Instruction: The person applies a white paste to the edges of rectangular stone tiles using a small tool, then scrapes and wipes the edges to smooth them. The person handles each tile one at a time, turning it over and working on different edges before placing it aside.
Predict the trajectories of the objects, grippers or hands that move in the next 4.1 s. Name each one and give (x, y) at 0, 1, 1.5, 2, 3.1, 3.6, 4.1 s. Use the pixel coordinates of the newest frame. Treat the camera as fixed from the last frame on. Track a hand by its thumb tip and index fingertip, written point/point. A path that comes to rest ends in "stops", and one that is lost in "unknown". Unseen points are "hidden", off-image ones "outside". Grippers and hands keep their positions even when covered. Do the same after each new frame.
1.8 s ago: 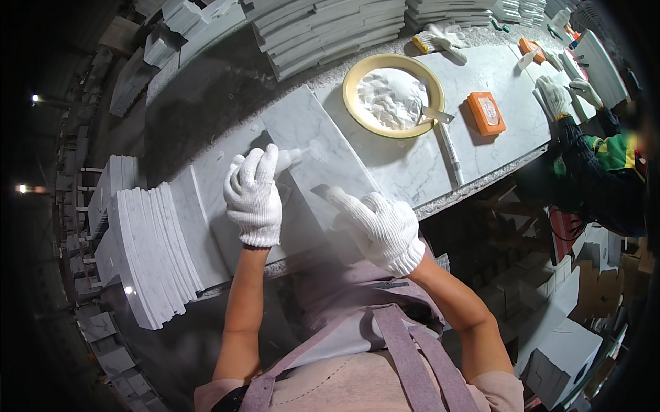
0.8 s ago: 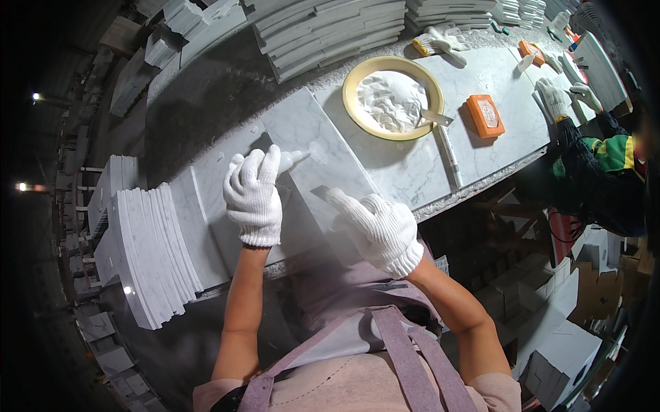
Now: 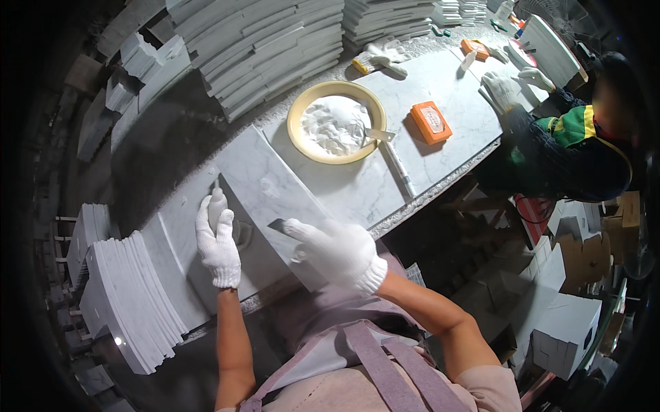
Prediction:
small translucent glue bottle: (218, 204) (192, 184) stops
flat steel scraper blade: (280, 226) (270, 211) (274, 205) (318, 207) (321, 212) (297, 215) (309, 220)
left hand: (226, 212)/(209, 198) (196, 187)/(184, 190) (198, 192)/(184, 184) (218, 226)/(210, 215) (275, 177)/(254, 147) (284, 210)/(270, 173) (271, 190)/(252, 157)
right hand: (302, 252)/(285, 222) (295, 242)/(284, 198) (301, 237)/(293, 197) (330, 233)/(325, 196) (332, 240)/(325, 204) (324, 246)/(304, 214) (325, 253)/(326, 209)

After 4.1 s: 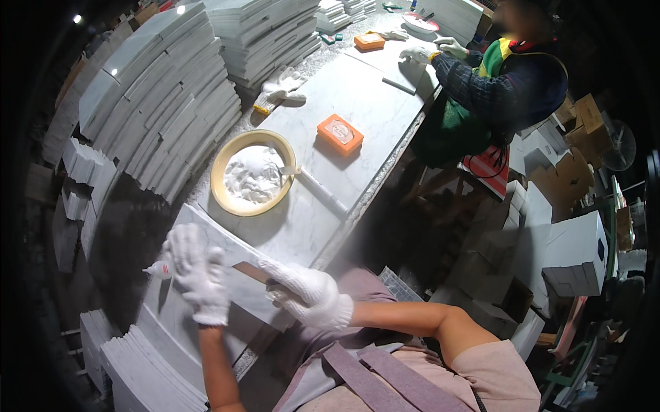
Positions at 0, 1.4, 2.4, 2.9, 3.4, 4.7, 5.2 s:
flat steel scraper blade: (253, 272) (462, 119) (218, 238) (209, 242) (205, 244) (238, 267) (326, 225)
left hand: (221, 254)/(195, 232) (236, 236)/(218, 223) (303, 312)/(292, 294) (307, 305)/(298, 289) (306, 305)/(295, 295) (306, 305)/(302, 292) (222, 281)/(212, 275)
right hand: (280, 294)/(261, 258) (457, 140)/(442, 120) (240, 240)/(228, 229) (233, 238)/(215, 231) (229, 242)/(217, 237) (271, 253)/(240, 256) (336, 246)/(333, 239)

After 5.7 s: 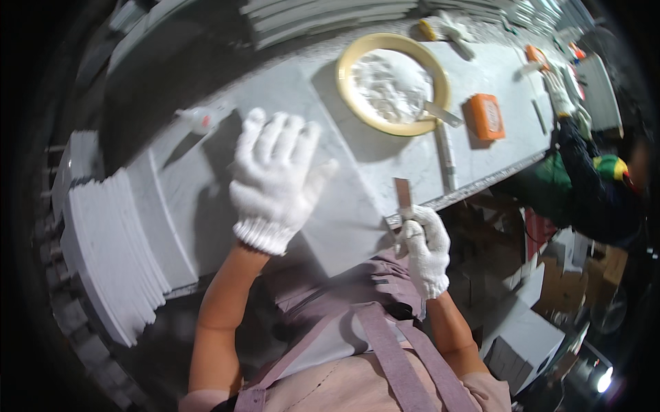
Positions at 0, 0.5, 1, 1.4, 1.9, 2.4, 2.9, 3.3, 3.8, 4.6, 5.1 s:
flat steel scraper blade: (403, 198) (378, 199) (379, 204) (380, 207) (380, 210) (388, 208) (380, 179) (276, 183) (294, 164) (348, 176) (346, 175)
flat steel scraper blade: (441, 114) (441, 114) (441, 114) (441, 114) (441, 114) (441, 114) (441, 114) (441, 114) (441, 114) (448, 110) (366, 165)
left hand: (328, 164)/(313, 129) (315, 178)/(293, 142) (310, 191)/(291, 163) (309, 172)/(293, 140) (306, 169)/(294, 137) (304, 183)/(294, 158) (380, 243)/(371, 208) (296, 206)/(283, 192) (288, 207)/(287, 195) (332, 201)/(330, 191) (330, 200)/(329, 194)
right hand: (409, 222)/(403, 212) (391, 224)/(388, 209) (393, 231)/(389, 215) (393, 232)/(392, 217) (392, 236)/(391, 221) (399, 235)/(399, 215) (378, 231)/(385, 187) (340, 246)/(324, 204) (348, 286)/(345, 262) (463, 126)/(456, 120) (371, 201)/(367, 175)

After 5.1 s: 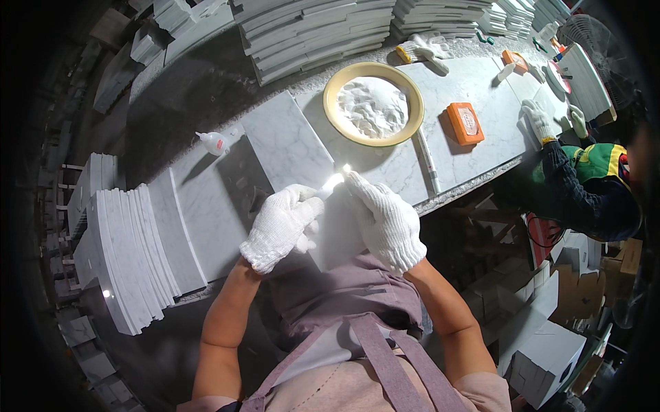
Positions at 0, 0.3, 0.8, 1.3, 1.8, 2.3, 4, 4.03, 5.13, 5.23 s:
flat steel scraper blade: (333, 182) (321, 188) (310, 186) (307, 206) (318, 199) (324, 200) (322, 209) (322, 209) (327, 200) (323, 208)
flat steel scraper blade: (348, 171) (339, 166) (336, 174) (320, 188) (311, 208) (316, 217) (334, 188) (333, 189) (314, 221) (338, 189)
left hand: (319, 202)/(320, 200) (310, 203)/(312, 201) (297, 201)/(297, 198) (294, 226)/(295, 224) (305, 227)/(307, 226) (314, 228)/(310, 225) stops
right hand: (356, 203)/(350, 180) (346, 190)/(344, 168) (347, 201)/(345, 170) (339, 215)/(330, 189) (330, 233)/(322, 210) (347, 246)/(324, 217) (357, 218)/(339, 189) (357, 223)/(337, 196) (356, 233)/(334, 209) (357, 226)/(337, 197)

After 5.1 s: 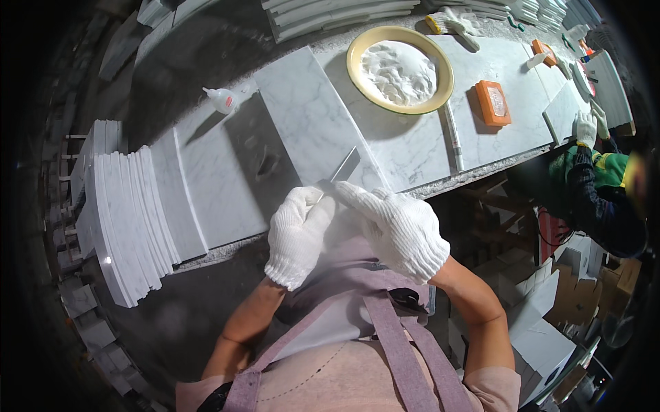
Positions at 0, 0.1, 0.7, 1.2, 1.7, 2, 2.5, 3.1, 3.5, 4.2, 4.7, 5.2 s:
flat steel scraper blade: (344, 167) (340, 175) (340, 176) (337, 177) (338, 178) (344, 166) (348, 173) (363, 180) (372, 87) (366, 65) stops
flat steel scraper blade: (329, 188) (358, 155) (357, 156) (357, 157) (358, 160) (349, 178) (370, 164) (402, 161) (421, 168) (444, 182) (438, 175) (447, 175)
left hand: (330, 198)/(323, 194) (331, 197)/(327, 195) (332, 196)/(329, 197) (335, 197)/(329, 195) (335, 196)/(329, 194) (332, 197)/(329, 190) (330, 205)/(333, 189) (337, 205)/(333, 187) (343, 106)/(339, 93) (355, 150)/(348, 109) (316, 122)/(303, 86) (315, 176)/(305, 143)
right hand: (374, 205)/(351, 177) (376, 197)/(356, 164) (374, 199)/(360, 165) (375, 200)/(354, 167) (378, 206)/(358, 176) (383, 197)/(365, 169) (386, 205)/(367, 175) (407, 178)/(415, 144) (431, 194)/(440, 161) (449, 205)/(460, 179) (437, 203)/(447, 174) (429, 194)/(428, 192)

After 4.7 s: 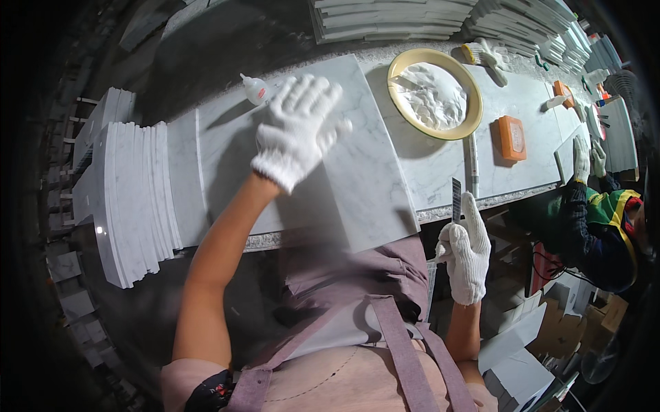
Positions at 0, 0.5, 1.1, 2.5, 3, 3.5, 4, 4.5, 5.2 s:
small translucent glue bottle: (256, 91) (256, 91) (256, 91) (256, 91) (256, 91) (256, 91) (253, 90) (251, 121) (253, 122)
flat steel scraper blade: (457, 200) (466, 201) (455, 149) (359, 103) (348, 100) (425, 120) (369, 117) (336, 108) (338, 120)
left hand: (350, 130)/(344, 93) (346, 184)/(340, 150) (372, 210)/(376, 183) (383, 214)/(390, 195) (382, 213)/(392, 192) (265, 129)/(238, 117) (265, 94)/(247, 96) (266, 121)/(250, 120) (264, 125)/(250, 122)
right hand: (453, 226)/(464, 199) (449, 216)/(446, 214) (465, 172)/(467, 154) (380, 114)/(376, 106) (370, 114)/(370, 95) (414, 149)/(399, 145) (376, 139)/(372, 99) (351, 128)/(348, 106) (358, 136)/(349, 116)

